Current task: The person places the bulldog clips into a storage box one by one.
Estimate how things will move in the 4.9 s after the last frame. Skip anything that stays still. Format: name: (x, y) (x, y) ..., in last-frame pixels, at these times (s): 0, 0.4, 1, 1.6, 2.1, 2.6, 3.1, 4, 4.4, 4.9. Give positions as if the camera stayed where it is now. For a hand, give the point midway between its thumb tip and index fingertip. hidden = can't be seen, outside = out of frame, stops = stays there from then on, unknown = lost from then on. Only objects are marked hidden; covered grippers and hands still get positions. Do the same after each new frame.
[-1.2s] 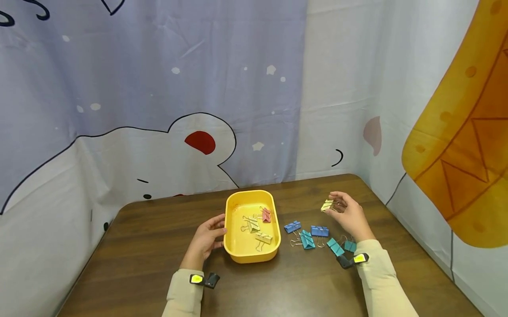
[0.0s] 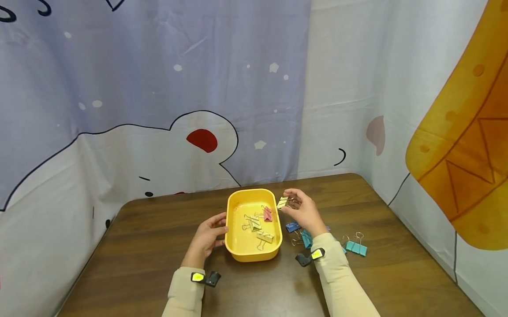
yellow bulldog clip: (283, 203) (271, 207) (268, 229) stops
right hand: (282, 199) (272, 204) (269, 204) (284, 198) (302, 195) (309, 199) (317, 211) (316, 222) (315, 226) (315, 221)

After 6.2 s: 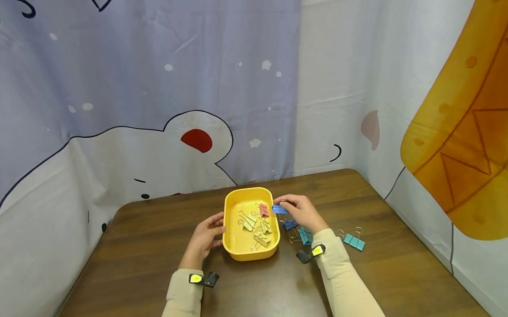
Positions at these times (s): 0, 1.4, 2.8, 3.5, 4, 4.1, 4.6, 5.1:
blue bulldog clip: (280, 210) (263, 219) stops
right hand: (276, 201) (262, 201) (285, 206) (287, 214) (284, 217) stops

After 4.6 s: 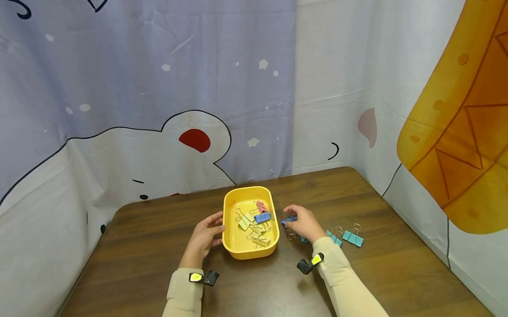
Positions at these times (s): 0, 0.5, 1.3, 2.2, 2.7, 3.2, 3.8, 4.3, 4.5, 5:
blue bulldog clip: (289, 220) (288, 222) (287, 222) (280, 205) (270, 206) (261, 208) (263, 227) stops
right hand: (284, 216) (285, 216) (285, 215) (281, 201) (270, 201) (263, 203) (262, 200) (280, 196) (285, 199) (290, 212)

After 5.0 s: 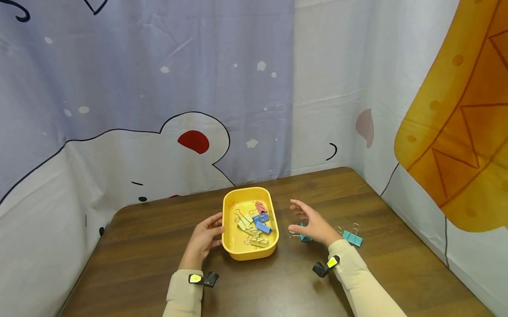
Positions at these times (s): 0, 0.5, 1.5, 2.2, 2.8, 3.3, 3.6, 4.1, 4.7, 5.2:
teal bulldog clip: (305, 235) (304, 230) (303, 226) (291, 214) (274, 213) (262, 217) (260, 237) stops
right hand: (289, 212) (293, 222) (293, 217) (284, 207) (268, 206) (256, 210) (254, 211) (273, 210) (307, 204) (333, 212)

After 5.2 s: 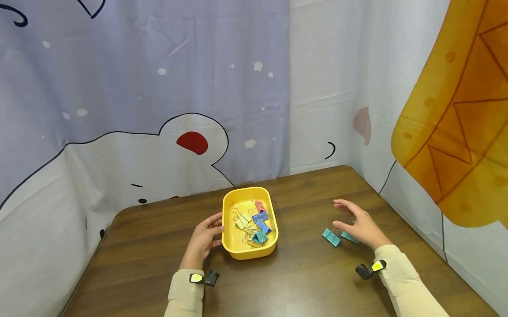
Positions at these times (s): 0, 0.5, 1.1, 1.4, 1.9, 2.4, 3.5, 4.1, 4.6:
teal bulldog clip: (350, 237) (350, 237) (351, 234) (352, 232) (353, 230) (349, 220) (301, 208) (276, 208) (264, 214)
right hand: (332, 211) (345, 222) (345, 226) (346, 225) (347, 222) (343, 213) (295, 202) (270, 203) (259, 206)

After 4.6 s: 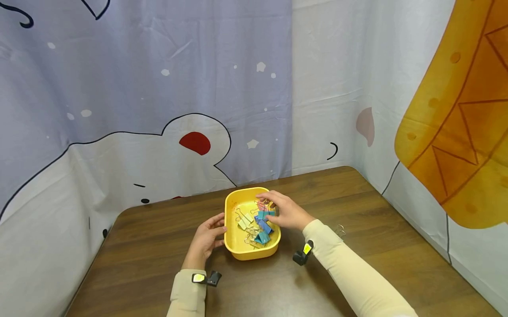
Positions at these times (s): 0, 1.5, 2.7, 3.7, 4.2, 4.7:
teal bulldog clip: (267, 215) (260, 244) stops
teal bulldog clip: (334, 238) (334, 238) (335, 237) (329, 220) (304, 209) (282, 209)
right hand: (261, 207) (321, 219) (326, 228) (320, 213) (296, 204) (275, 204)

